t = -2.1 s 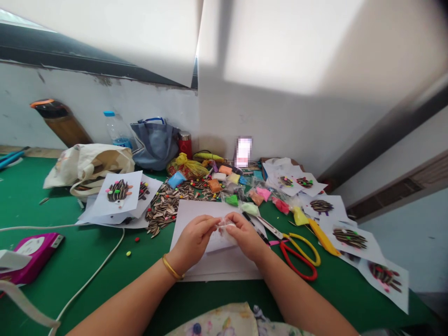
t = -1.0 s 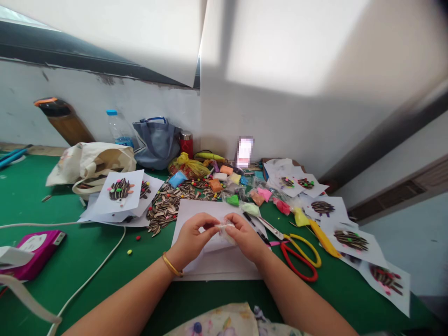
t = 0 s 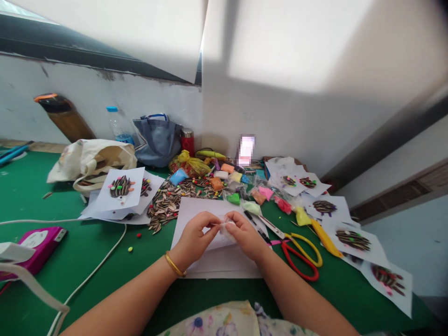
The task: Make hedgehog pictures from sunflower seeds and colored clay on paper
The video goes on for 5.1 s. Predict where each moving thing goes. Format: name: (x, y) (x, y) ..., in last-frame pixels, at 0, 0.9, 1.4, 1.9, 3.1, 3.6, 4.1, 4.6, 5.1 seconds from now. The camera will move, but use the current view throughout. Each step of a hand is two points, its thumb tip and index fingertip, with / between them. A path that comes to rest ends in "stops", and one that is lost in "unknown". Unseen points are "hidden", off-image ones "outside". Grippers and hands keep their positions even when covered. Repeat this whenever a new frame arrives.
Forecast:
small plastic bag of white clay: (226, 228) (227, 225) (228, 224) (228, 225) (228, 224) (267, 207) stops
small piece of white clay: hidden hidden hidden hidden (213, 214) (214, 221) (213, 218) (213, 219) (220, 226)
left hand: (220, 226)/(221, 225) (219, 227)/(220, 226) (220, 225)/(220, 223) (219, 225)/(220, 225) (214, 217)/(214, 212) (214, 216)/(211, 217) (213, 215)/(213, 218) (214, 216)/(216, 222) (221, 223)/(225, 230)
right hand: (225, 224)/(224, 223) (224, 228)/(225, 223) (225, 225)/(227, 222) (226, 223)/(227, 221) (227, 223)/(227, 220) (267, 208)/(266, 205) (225, 223)/(221, 215) (218, 226)/(212, 218) (219, 229)/(219, 224)

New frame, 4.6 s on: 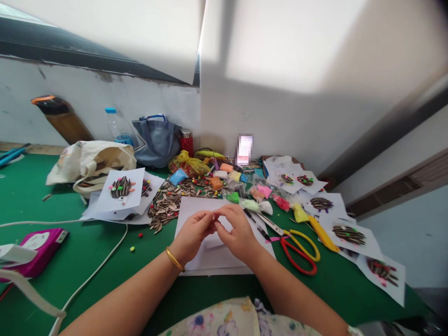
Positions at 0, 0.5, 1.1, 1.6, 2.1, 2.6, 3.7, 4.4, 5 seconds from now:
small piece of white clay: (214, 217) (221, 223) (220, 221) (220, 222) (220, 221) (222, 221) stops
left hand: (214, 214)/(216, 220) (221, 221)/(225, 227) (219, 220)/(221, 227) (221, 221)/(221, 226) (222, 222)/(220, 229) (221, 221)/(221, 223) (222, 221)/(221, 226) (222, 221)/(219, 223) (222, 221)/(220, 221)
right hand: (219, 223)/(212, 216) (220, 227)/(219, 222) (220, 227)/(216, 219) (221, 225)/(218, 219) (220, 227)/(219, 218) (223, 222)/(221, 220) (217, 228)/(216, 218) (223, 220)/(220, 218) (224, 220)/(223, 221)

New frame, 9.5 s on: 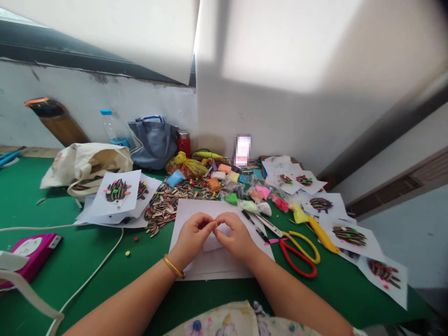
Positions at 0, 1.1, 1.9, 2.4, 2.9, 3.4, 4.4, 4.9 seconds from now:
right hand: (215, 229)/(214, 228) (217, 228)/(215, 229) (218, 226)/(218, 227) (218, 225)/(218, 226) (219, 227)/(217, 229) (217, 225)/(217, 227) (219, 224)/(218, 224) (222, 220)/(220, 221)

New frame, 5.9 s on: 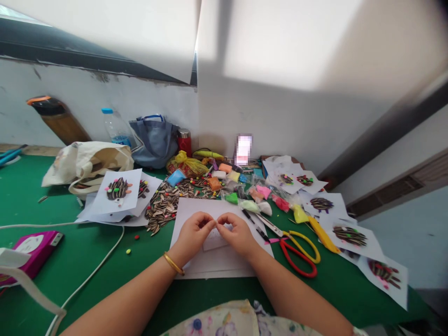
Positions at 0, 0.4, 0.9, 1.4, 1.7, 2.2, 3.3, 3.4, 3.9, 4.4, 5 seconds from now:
small piece of white clay: (216, 222) (220, 222) (226, 218) (221, 225) (218, 227) (215, 231) stops
left hand: (216, 222)/(214, 224) (213, 222)/(214, 216) (211, 242)/(218, 217) (223, 229)/(221, 227) (219, 227)/(217, 231) (218, 230)/(218, 234) (209, 241)/(213, 235) (209, 241)/(213, 236) (209, 242)/(215, 232) (209, 242)/(214, 235) (212, 242)/(217, 230)
right hand: (218, 225)/(218, 225) (223, 220)/(223, 221) (228, 219)/(225, 217) (223, 225)/(221, 225) (221, 225)/(219, 228) (216, 232)/(216, 230) (217, 229)/(216, 231) (217, 229)/(216, 231) (228, 235)/(219, 230) stops

